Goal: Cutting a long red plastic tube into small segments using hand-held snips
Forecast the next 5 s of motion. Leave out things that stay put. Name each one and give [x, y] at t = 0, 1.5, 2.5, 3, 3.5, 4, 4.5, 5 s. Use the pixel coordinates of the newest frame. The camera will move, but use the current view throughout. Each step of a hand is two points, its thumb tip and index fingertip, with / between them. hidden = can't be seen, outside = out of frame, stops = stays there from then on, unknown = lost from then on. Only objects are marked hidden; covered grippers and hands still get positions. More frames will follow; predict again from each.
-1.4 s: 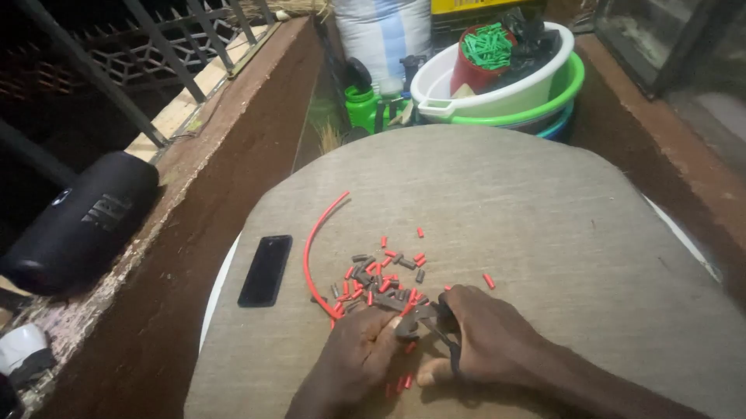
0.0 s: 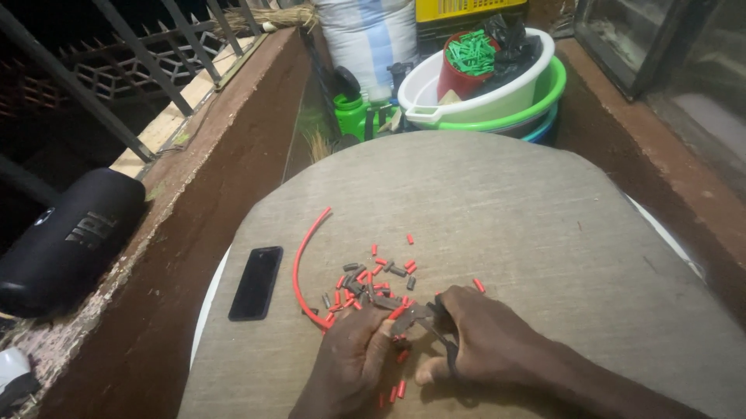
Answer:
left hand: [392, 321]/[410, 321] [388, 333]/[386, 358] [371, 330]/[404, 309] [389, 322]/[399, 342] [390, 319]/[402, 338] [389, 326]/[394, 361] [394, 323]/[381, 365] [386, 327]/[363, 359]
right hand: [420, 382]/[442, 336] [414, 382]/[441, 339] [422, 361]/[446, 327] [419, 376]/[443, 330] [414, 374]/[447, 339] [417, 381]/[444, 339] [417, 361]/[443, 343] [418, 359]/[444, 341]

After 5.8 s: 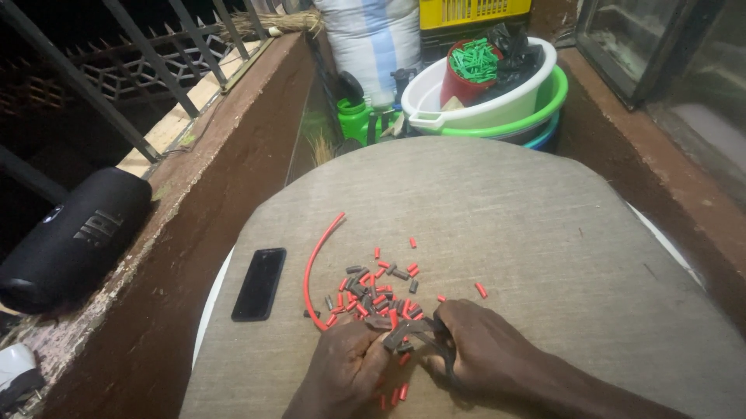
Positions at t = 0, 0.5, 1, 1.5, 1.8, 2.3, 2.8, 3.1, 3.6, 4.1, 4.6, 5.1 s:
black-handled metal snips: [421, 328] [427, 312] [426, 318] [425, 320] [425, 319] [421, 324] [425, 319] [427, 309] [430, 317] [427, 317] [421, 319] [421, 323]
left hand: [385, 335]/[368, 362] [380, 330]/[408, 318] [392, 324]/[413, 330] [397, 328]/[397, 346] [381, 324]/[377, 347] [394, 328]/[370, 359] [394, 324]/[401, 348] [367, 327]/[391, 305] [402, 328]/[406, 345] [401, 326]/[398, 351] [391, 321]/[388, 351] [411, 322]/[384, 372]
right hand: [428, 356]/[449, 348] [426, 351]/[455, 332] [420, 380]/[447, 336] [416, 388]/[449, 338] [423, 356]/[449, 352] [414, 384]/[445, 341] [426, 358]/[456, 342] [426, 365]/[450, 333] [426, 383]/[448, 327] [422, 376]/[443, 325] [427, 351]/[453, 343] [418, 370]/[450, 344]

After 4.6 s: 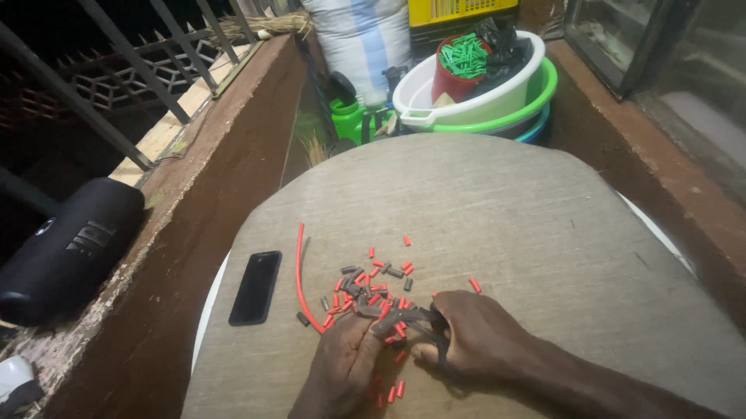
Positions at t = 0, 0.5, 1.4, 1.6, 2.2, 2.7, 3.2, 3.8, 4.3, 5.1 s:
long red plastic tube: [300, 286] [299, 287] [301, 288] [301, 288] [302, 290] [301, 291] [295, 291] [317, 293] [304, 295] [305, 299]
black-handled metal snips: [414, 318] [414, 322] [413, 326] [412, 326] [415, 331] [417, 330] [425, 304] [424, 321] [417, 318] [417, 322]
left hand: [384, 321]/[383, 351] [402, 322]/[378, 372] [389, 328]/[377, 363] [390, 327]/[375, 365] [382, 343]/[378, 381] [381, 342]/[384, 370] [367, 314]/[383, 309] [391, 325]/[395, 346] [384, 322]/[379, 345] [386, 331]/[387, 361]
right hand: [420, 350]/[446, 340] [412, 369]/[444, 342] [417, 354]/[444, 342] [419, 356]/[445, 342] [423, 354]/[452, 352] [438, 351]/[452, 346] [422, 357]/[451, 331] [415, 387]/[447, 332] [421, 359]/[446, 348] [397, 384]/[442, 352]

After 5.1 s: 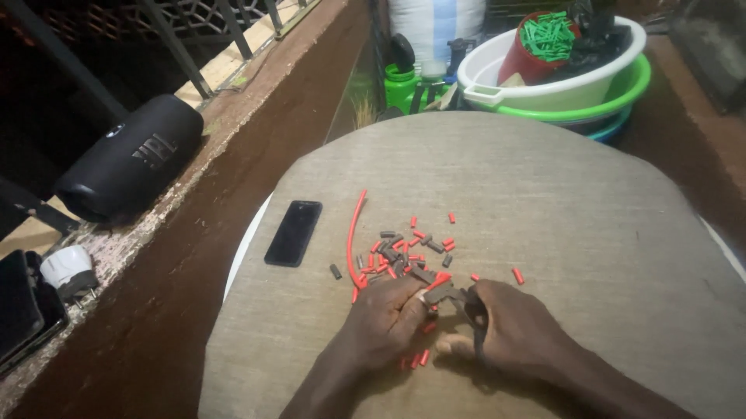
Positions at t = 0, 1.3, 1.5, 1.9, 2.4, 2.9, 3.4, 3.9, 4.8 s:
black-handled metal snips: [457, 296] [477, 265] [465, 268] [460, 288] [453, 297] [449, 294] [446, 298] stops
left hand: [425, 297]/[419, 326] [426, 288]/[443, 301] [417, 281]/[434, 286] [427, 290]/[432, 305] [431, 292]/[419, 319] [417, 293]/[405, 317] [421, 296]/[412, 326] [419, 301]/[392, 327] [434, 301]/[407, 343]
right hand: [428, 350]/[476, 331] [464, 310]/[483, 301] [461, 319]/[491, 306] [453, 349]/[481, 311] [435, 354]/[475, 320] [442, 338]/[471, 331] [435, 340]/[468, 323] [451, 335]/[472, 324] [439, 352]/[468, 323]

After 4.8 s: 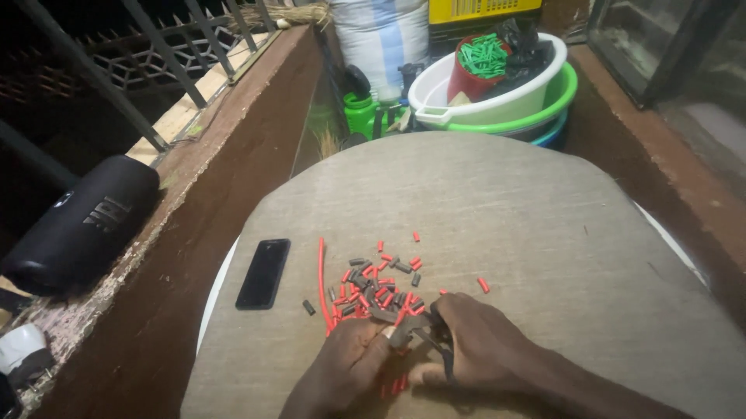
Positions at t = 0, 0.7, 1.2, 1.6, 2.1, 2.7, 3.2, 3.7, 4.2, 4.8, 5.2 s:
black-handled metal snips: [421, 324] [420, 324] [434, 294] [437, 283] [433, 310] [433, 313] [426, 313] [423, 318] [419, 318] [417, 318] [430, 308]
left hand: [403, 324]/[383, 370] [387, 329]/[382, 359] [377, 325]/[404, 320] [365, 309]/[378, 277] [389, 317]/[405, 305] [401, 316]/[410, 322] [385, 319]/[385, 335] [397, 323]/[392, 344] [389, 321]/[398, 334] [390, 326]/[410, 333] [384, 313]/[384, 335]
right hand: [418, 374]/[442, 340] [429, 349]/[446, 338] [432, 332]/[457, 325] [440, 323]/[465, 316] [430, 369]/[464, 337] [424, 388]/[450, 331] [415, 346]/[439, 344] [418, 390]/[438, 322] [422, 354]/[444, 345] [423, 353]/[450, 346] [426, 365]/[448, 324]

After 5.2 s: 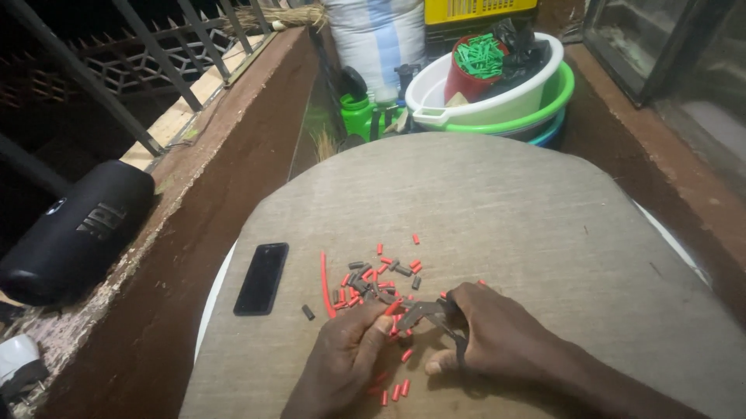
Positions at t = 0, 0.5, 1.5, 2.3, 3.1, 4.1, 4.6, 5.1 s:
long red plastic tube: [326, 291] [337, 294] [328, 300] [327, 299] [326, 301] [340, 300] [335, 299] [332, 302]
black-handled metal snips: [431, 312] [432, 318] [423, 323] [419, 324] [419, 325] [430, 316] [423, 318] [421, 322]
left hand: [385, 318]/[385, 340] [404, 323]/[405, 350] [402, 327]/[386, 365] [395, 327]/[385, 358] [395, 331]/[417, 331] [401, 323]/[407, 347] [389, 321]/[389, 342] [391, 322]/[377, 357]
right hand: [428, 370]/[450, 328] [429, 389]/[448, 338] [422, 381]/[450, 344] [427, 354]/[448, 343] [432, 346]/[447, 351] [430, 379]/[455, 340] [411, 365]/[449, 342] [406, 378]/[453, 344]

